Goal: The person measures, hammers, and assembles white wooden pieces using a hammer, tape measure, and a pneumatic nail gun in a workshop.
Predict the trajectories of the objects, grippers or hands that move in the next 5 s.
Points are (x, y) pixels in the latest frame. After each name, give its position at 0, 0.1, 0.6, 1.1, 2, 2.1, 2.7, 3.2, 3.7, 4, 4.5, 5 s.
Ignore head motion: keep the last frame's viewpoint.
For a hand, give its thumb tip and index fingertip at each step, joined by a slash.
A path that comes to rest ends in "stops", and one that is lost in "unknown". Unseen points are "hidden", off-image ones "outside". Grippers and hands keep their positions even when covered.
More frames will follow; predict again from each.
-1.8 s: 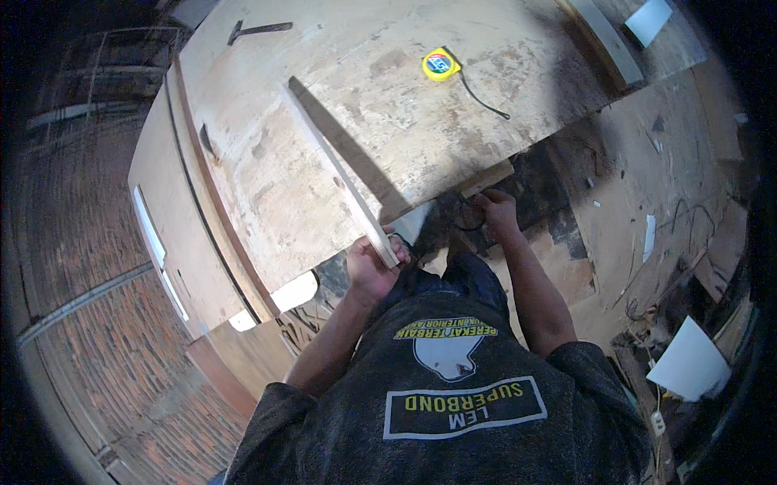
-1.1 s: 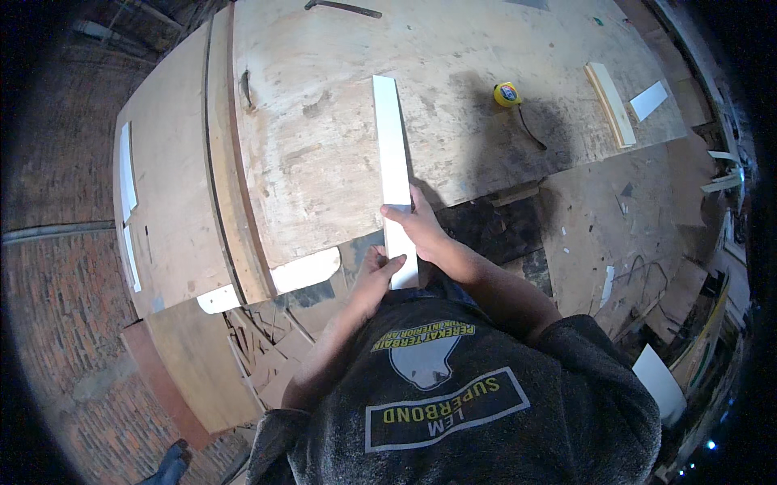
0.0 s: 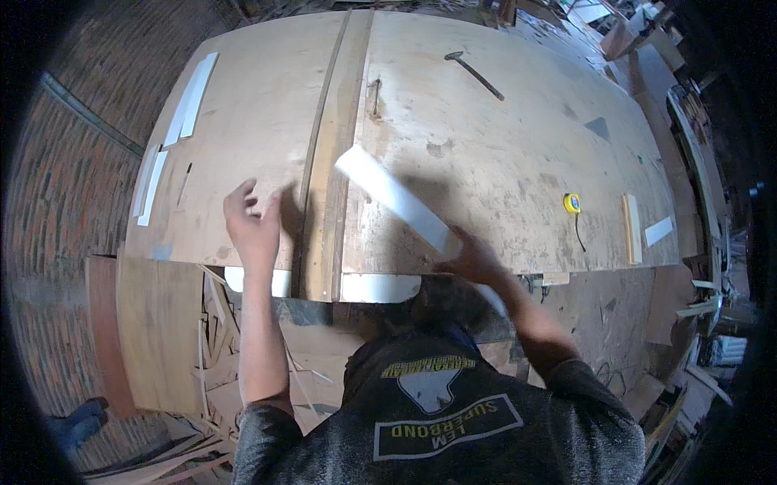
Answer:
white laminated wooden strip: (419, 221) (418, 214) (355, 204) (351, 198) (357, 152) (357, 145) (361, 112) (367, 105) (365, 102) (361, 100) (369, 87) (371, 75)
left hand: (284, 202)/(264, 186) (297, 216)/(279, 207) (363, 299)/(347, 260) (346, 303)/(344, 259) (346, 238)/(346, 204) (344, 227)/(346, 197) (343, 182)/(348, 156) (346, 174)/(352, 153) (350, 171)/(352, 161) (351, 165)/(352, 157) (352, 145)/(352, 142) (352, 128)/(352, 116)
right hand: (435, 273)/(445, 233) (410, 243)/(428, 220) (360, 229)/(372, 201) (353, 230)/(367, 197) (358, 219)/(359, 195) (358, 217)/(361, 191) (360, 176)/(365, 154) (364, 173)/(365, 167) (362, 171)/(363, 165) (412, 173)/(412, 163) (490, 190)/(496, 180) (488, 194)/(497, 187)

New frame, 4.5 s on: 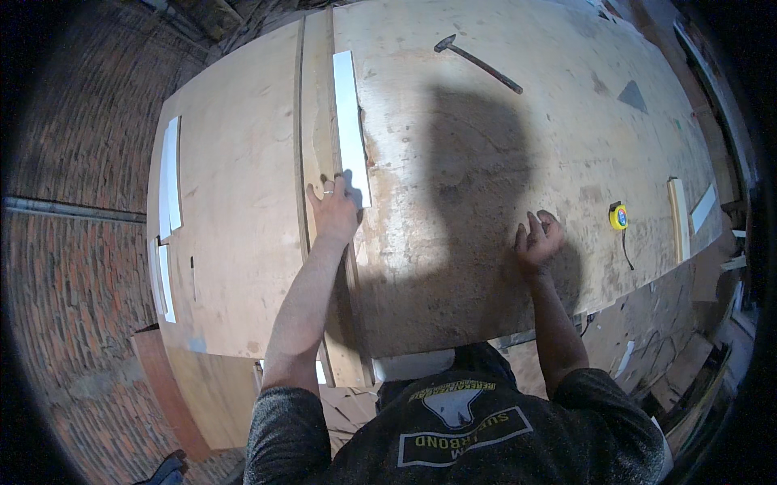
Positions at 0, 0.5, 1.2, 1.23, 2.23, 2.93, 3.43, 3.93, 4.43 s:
white laminated wooden strip: (350, 125) (347, 106) (346, 92) (347, 92) (345, 66) (346, 46) (341, 46) (299, 43) (491, 162)
left hand: (350, 207)/(349, 201) (345, 182)/(341, 166) (345, 166)/(343, 152) (345, 165)/(343, 152) (336, 128)/(331, 124) (335, 98)/(329, 90) (355, 71)/(334, 62) (282, 51)/(277, 57) (448, 223)/(438, 231)
right hand: (524, 225)/(530, 212) (522, 227)/(532, 215) (525, 226)/(533, 216) (526, 226)/(533, 216) (528, 230)/(532, 221) (530, 235)/(534, 228) (527, 237)/(534, 231) (517, 234)/(526, 224) (525, 235)/(538, 223)

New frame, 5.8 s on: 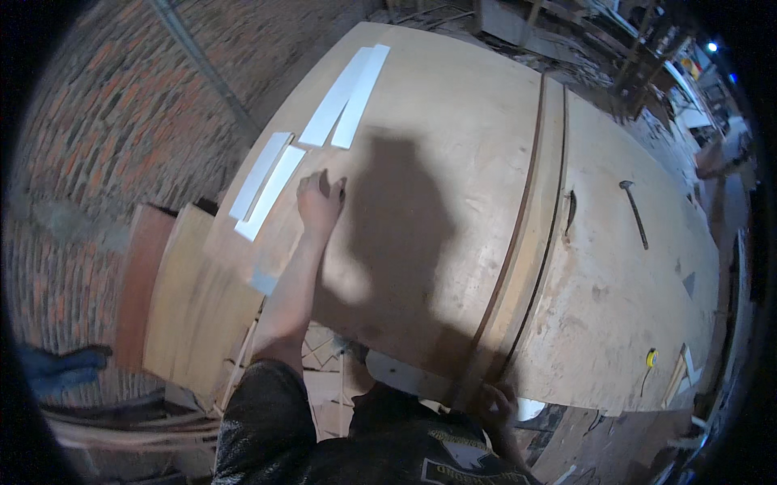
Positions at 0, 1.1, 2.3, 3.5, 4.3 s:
white laminated wooden strip: (361, 97) (485, 204) (538, 358) (546, 310) (563, 286)
left hand: (336, 183)/(324, 174) (393, 348)/(401, 316) (491, 397)/(498, 382) (492, 381)/(501, 363) (507, 352)/(517, 331)
right hand: (485, 394)/(485, 389) (546, 390)/(564, 373) (530, 359)/(539, 346) (522, 326)/(537, 304) (514, 358)/(522, 340)

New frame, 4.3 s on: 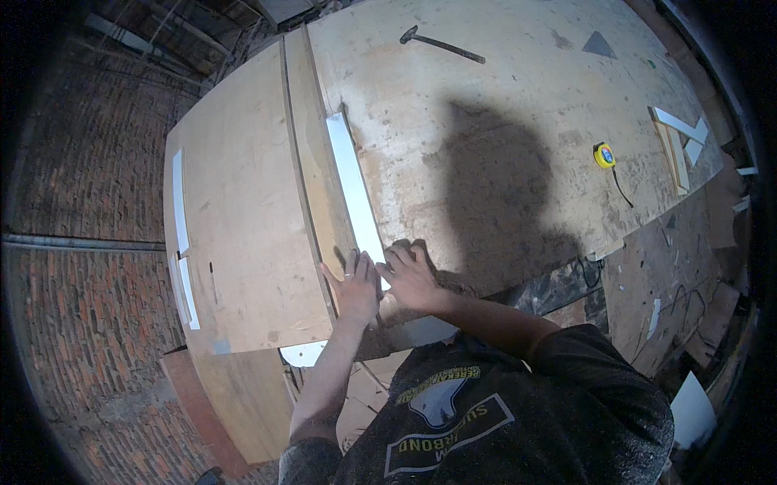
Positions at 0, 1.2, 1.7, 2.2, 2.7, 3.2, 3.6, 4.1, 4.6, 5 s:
white laminated wooden strip: (357, 198) (347, 169) (343, 149) (342, 136) (340, 125) (334, 115) (331, 103) (330, 94) (328, 89) (325, 81)
left hand: (377, 284)/(370, 261) (364, 254)/(361, 239) (358, 231)/(356, 218) (360, 218)/(353, 197) (348, 200)/(350, 185) (339, 184)/(345, 172) (337, 170)/(340, 161) (337, 158)/(338, 146) (338, 151)/(335, 144) (332, 138)/(331, 128)
right hand: (388, 285)/(382, 264) (382, 250)/(376, 239) (376, 227)/(370, 219) (370, 209)/(367, 202) (516, 178)/(518, 163) (534, 177)/(538, 163) stops

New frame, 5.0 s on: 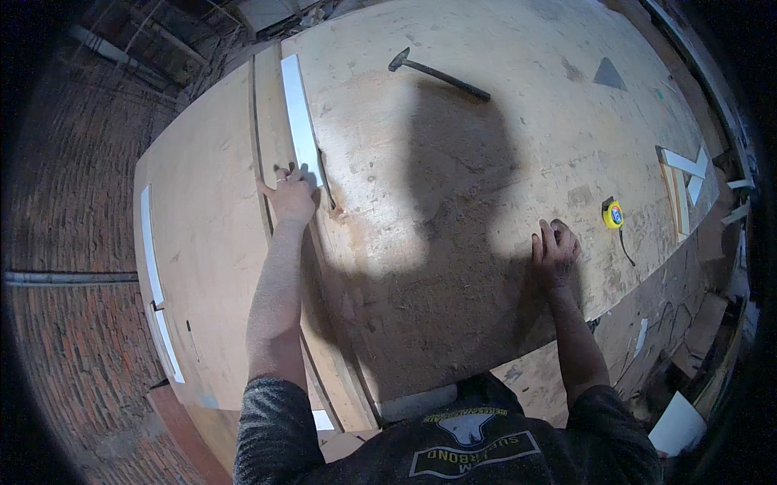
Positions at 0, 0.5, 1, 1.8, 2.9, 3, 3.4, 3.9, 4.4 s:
white laminated wooden strip: (300, 119) (303, 101) (296, 78) (265, 81) (344, 337) (346, 322) (225, 314) (230, 329) hidden
left hand: (309, 191)/(308, 177) (302, 165)/(303, 150) (293, 121)/(288, 119) (293, 97)/(280, 87) (366, 413)/(353, 399) (358, 395)/(346, 382) (244, 347)/(232, 342) (325, 358)/(317, 350) (558, 351)/(566, 348)
right hand: (537, 238)/(546, 222) (540, 242)/(548, 223) (543, 246)/(546, 229) (539, 247)/(543, 227) (563, 346)/(564, 340) (568, 354)/(568, 350) (563, 371)/(561, 372) (511, 424)/(511, 425) (547, 417)/(546, 412)

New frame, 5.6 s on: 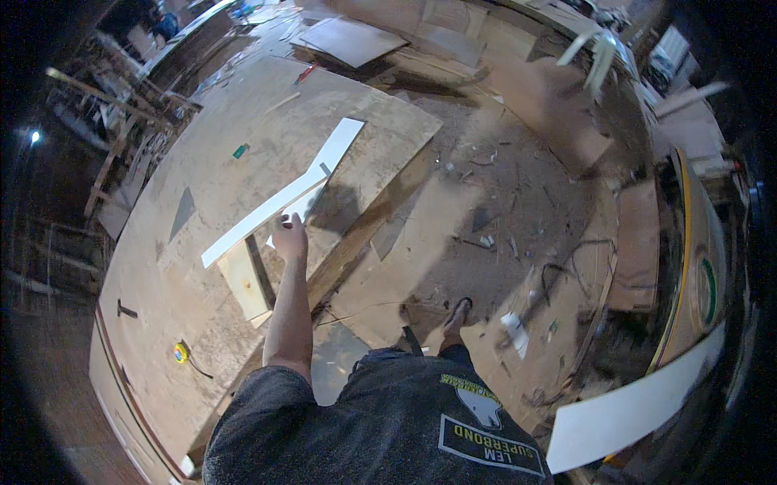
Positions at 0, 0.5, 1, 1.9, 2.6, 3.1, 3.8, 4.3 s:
red utility knife: (305, 74) (305, 74) (305, 74) (305, 74) (289, 81) (375, 93) (445, 145) (436, 183)
left hand: (299, 213)/(292, 214) (290, 213)/(272, 225) (363, 121)/(348, 119) (361, 81)/(350, 77) (302, 81)/(293, 90) (371, 95)/(377, 100) (450, 155)/(441, 155) (435, 191)/(431, 190)
right hand: (500, 394)/(500, 394) (580, 187)/(579, 188) (548, 53)/(540, 61) (449, 59)/(448, 61) (418, 55)/(420, 57) (298, 51)/(297, 53) (347, 123)/(331, 127) (359, 123)/(340, 128)

